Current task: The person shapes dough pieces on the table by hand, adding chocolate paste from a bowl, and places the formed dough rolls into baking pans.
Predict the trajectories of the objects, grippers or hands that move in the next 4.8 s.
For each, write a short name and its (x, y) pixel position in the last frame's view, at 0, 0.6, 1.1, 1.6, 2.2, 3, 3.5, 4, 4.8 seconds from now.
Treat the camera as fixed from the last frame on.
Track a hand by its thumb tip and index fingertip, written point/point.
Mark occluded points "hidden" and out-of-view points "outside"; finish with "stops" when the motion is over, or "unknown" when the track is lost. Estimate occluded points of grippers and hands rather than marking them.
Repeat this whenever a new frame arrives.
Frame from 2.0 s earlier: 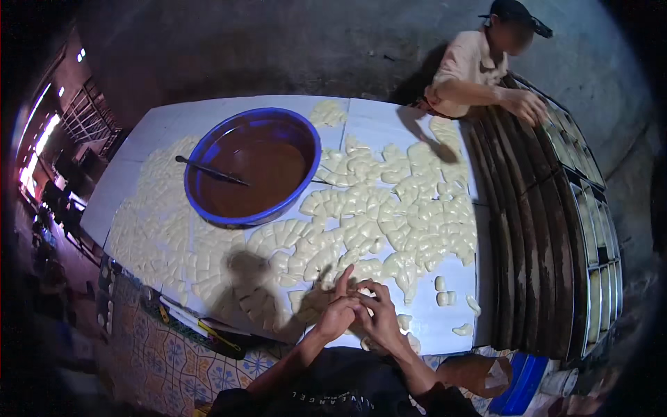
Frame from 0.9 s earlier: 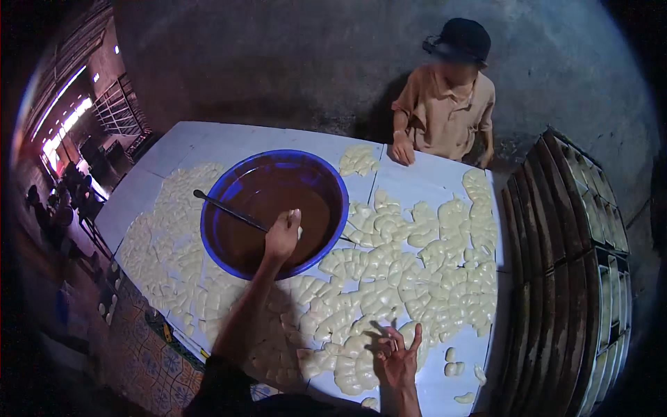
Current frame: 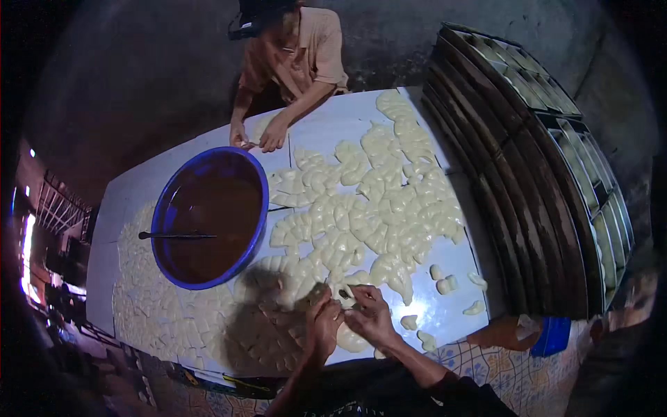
filled dough roll: (345, 295) (355, 329) (437, 273) (431, 265) (454, 330) (625, 202) (634, 212) hidden hidden
cluster of three dough rolls: (443, 280) (443, 280) (434, 274) (425, 267) (450, 324) (626, 204) (634, 210) hidden hidden
small dough piece: (409, 322) (409, 322) (409, 322) (409, 322) (409, 322) hidden hidden (487, 306) (322, 317)
left hand: (330, 298)/(333, 288) (352, 322)/(350, 323) (365, 328)/(359, 304) (316, 329)/(317, 323) (393, 326)/(395, 317) (389, 303)/(377, 292) (465, 302)/(459, 281) (449, 277)/(476, 256) (311, 313)/(318, 310)
right hand: (348, 308)/(348, 291) (360, 331)/(356, 318) (436, 278)/(438, 265) (422, 270)/(431, 252) (476, 305)/(452, 294) (627, 201)/(625, 187) (637, 213)/(639, 197) (503, 323)/(509, 300) (309, 320)/(295, 301)

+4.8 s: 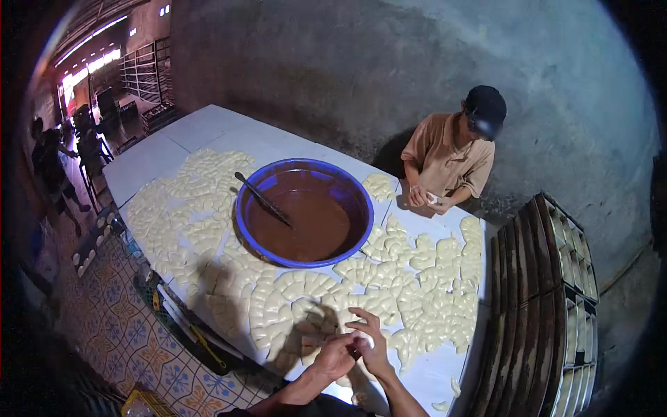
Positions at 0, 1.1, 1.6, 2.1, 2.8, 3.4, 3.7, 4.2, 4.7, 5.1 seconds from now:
small dough piece: (363, 340) (347, 323) (359, 352) (367, 385) (416, 379) stops
small dough piece: (396, 407) (396, 407) (396, 407) (396, 407) (390, 405) (367, 346) (380, 323) (332, 259) (351, 332) (359, 358)
left hand: (349, 334)/(356, 334) (340, 310)/(346, 306) (359, 348)/(359, 349) (363, 384)/(372, 369) (361, 368)/(365, 365) (366, 356)/(365, 351) (317, 294)/(373, 311) (346, 249)/(328, 257) (352, 336)/(350, 321) (358, 358)/(357, 357)
right hand: (361, 335)/(350, 317) (357, 323)/(354, 320) (361, 352)/(365, 342) (376, 386)/(373, 375) (389, 405)/(391, 400) (385, 345)/(372, 339) (375, 349)/(372, 321) (365, 330)/(376, 311) (358, 342)/(362, 327) (358, 359)/(362, 351)

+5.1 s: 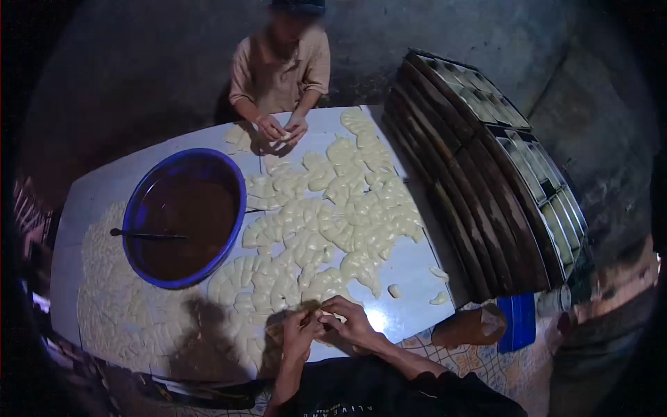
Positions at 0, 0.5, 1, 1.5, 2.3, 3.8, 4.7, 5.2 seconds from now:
small dough piece: (321, 316) (375, 316) (399, 286) stops
small dough piece: (360, 345) (360, 345) (360, 345) (355, 343) (324, 305) (319, 284) (277, 284) (298, 295)
left hand: (324, 314)/(323, 312) (349, 335)/(341, 300) (298, 318)/(295, 310) (303, 320)/(302, 313) (298, 308)/(296, 291) (247, 292)/(303, 281) (250, 273)/(263, 269) (298, 303)/(298, 290)
right hand: (323, 316)/(320, 306) (375, 320)/(368, 301) (409, 294)/(408, 271) (356, 347)/(349, 336) (324, 308)/(324, 291) (317, 291)/(301, 264) (298, 281)/(292, 281) (316, 309)/(303, 299)

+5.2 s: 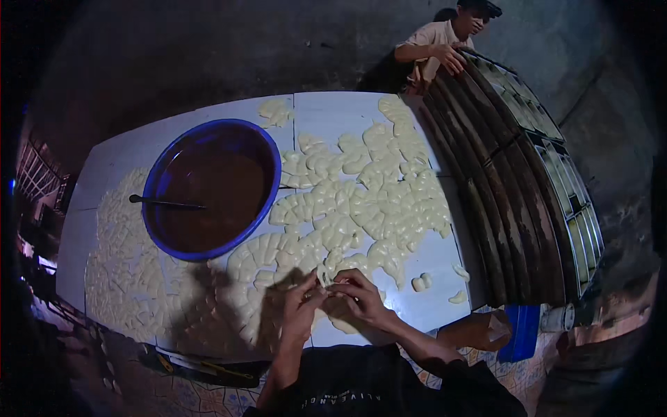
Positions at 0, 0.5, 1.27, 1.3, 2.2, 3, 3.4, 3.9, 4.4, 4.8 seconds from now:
small dough piece: (325, 279) (343, 302) (424, 297) stops
short dough strip: (457, 297) (457, 297) (460, 298) (460, 297) (351, 298) (250, 216) (320, 268) (350, 297) (395, 325) (418, 293)
left hand: (325, 287)/(325, 274) (344, 295)/(341, 296) (361, 308)/(358, 289) (355, 305)/(352, 289) (349, 297)/(352, 292) (249, 191)/(248, 212) (316, 270)/(309, 256) (348, 295)/(348, 295) (389, 328)/(393, 296) (397, 284)/(394, 280)
right hand: (341, 295)/(331, 284) (350, 303)/(346, 293) (449, 297)/(453, 287) (455, 296)/(460, 286) (354, 299)/(340, 277) (339, 274)/(337, 250) (334, 268)/(327, 269) (353, 300)/(352, 289) (389, 327)/(380, 313) (421, 304)/(423, 289)

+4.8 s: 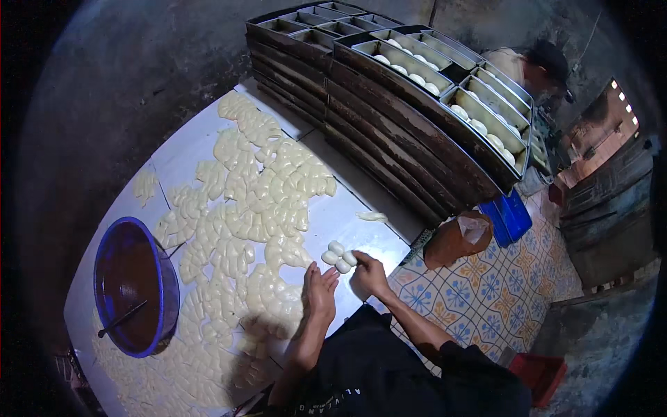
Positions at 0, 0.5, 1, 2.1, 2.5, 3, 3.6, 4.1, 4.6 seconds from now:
small dough piece: (329, 257) (328, 251) (510, 197) (500, 88) (510, 94) hidden hidden hidden hidden
small dough piece: (337, 248) (397, 232) (508, 197) (503, 88) (512, 94) hidden hidden hidden hidden
small dough piece: (342, 266) (398, 250) (495, 213) (517, 118) (518, 104) hidden hidden hidden hidden
short dough strip: (349, 257) (404, 244) (521, 206) (523, 117) (522, 104) hidden hidden hidden hidden
left hand: (316, 266)/(318, 261) (314, 276)/(308, 271) (323, 280)/(316, 273) (323, 277)/(311, 278) (321, 274)/(315, 277) (316, 278)/(314, 280) (314, 241)/(300, 197) (260, 294)/(260, 269) (245, 281)/(225, 271)
right hand: (361, 265)/(354, 250) (326, 250)/(328, 242) (511, 212)/(483, 148) (512, 96)/(510, 94) (482, 63)/(473, 57) (445, 42)/(438, 55) (478, 256)/(408, 245) (278, 310)/(264, 273) (287, 323)/(269, 302)

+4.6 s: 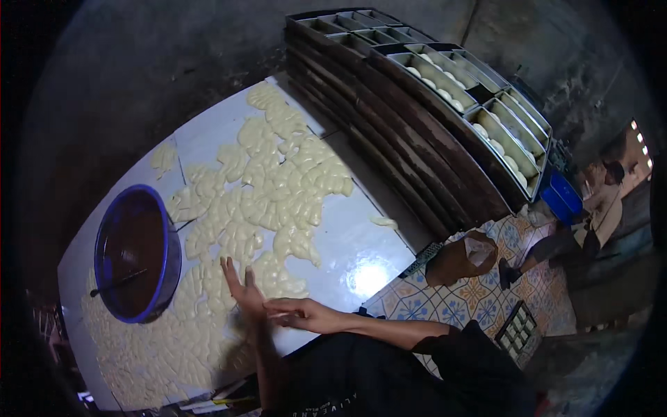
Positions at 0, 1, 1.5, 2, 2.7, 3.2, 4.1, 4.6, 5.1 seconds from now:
curved dough strip: (384, 222) (289, 288) (285, 282) (279, 273) (165, 246) (278, 280) (333, 297) (347, 270) (336, 261)
left hand: (246, 267)/(227, 254) (280, 272)/(285, 260) (282, 289)/(274, 280) (243, 296)/(263, 271) (164, 245)/(174, 251) (278, 287)/(269, 273) (316, 298)/(300, 270) (242, 314)/(235, 308) (250, 319)/(244, 313)
right hand: (282, 313)/(268, 289) (290, 295)/(279, 266) (280, 280)/(271, 269) (271, 291)/(244, 258) (262, 273)/(254, 244) (289, 282)/(279, 274) (333, 297)/(318, 274) (346, 264)/(337, 252) (331, 262)/(320, 256)

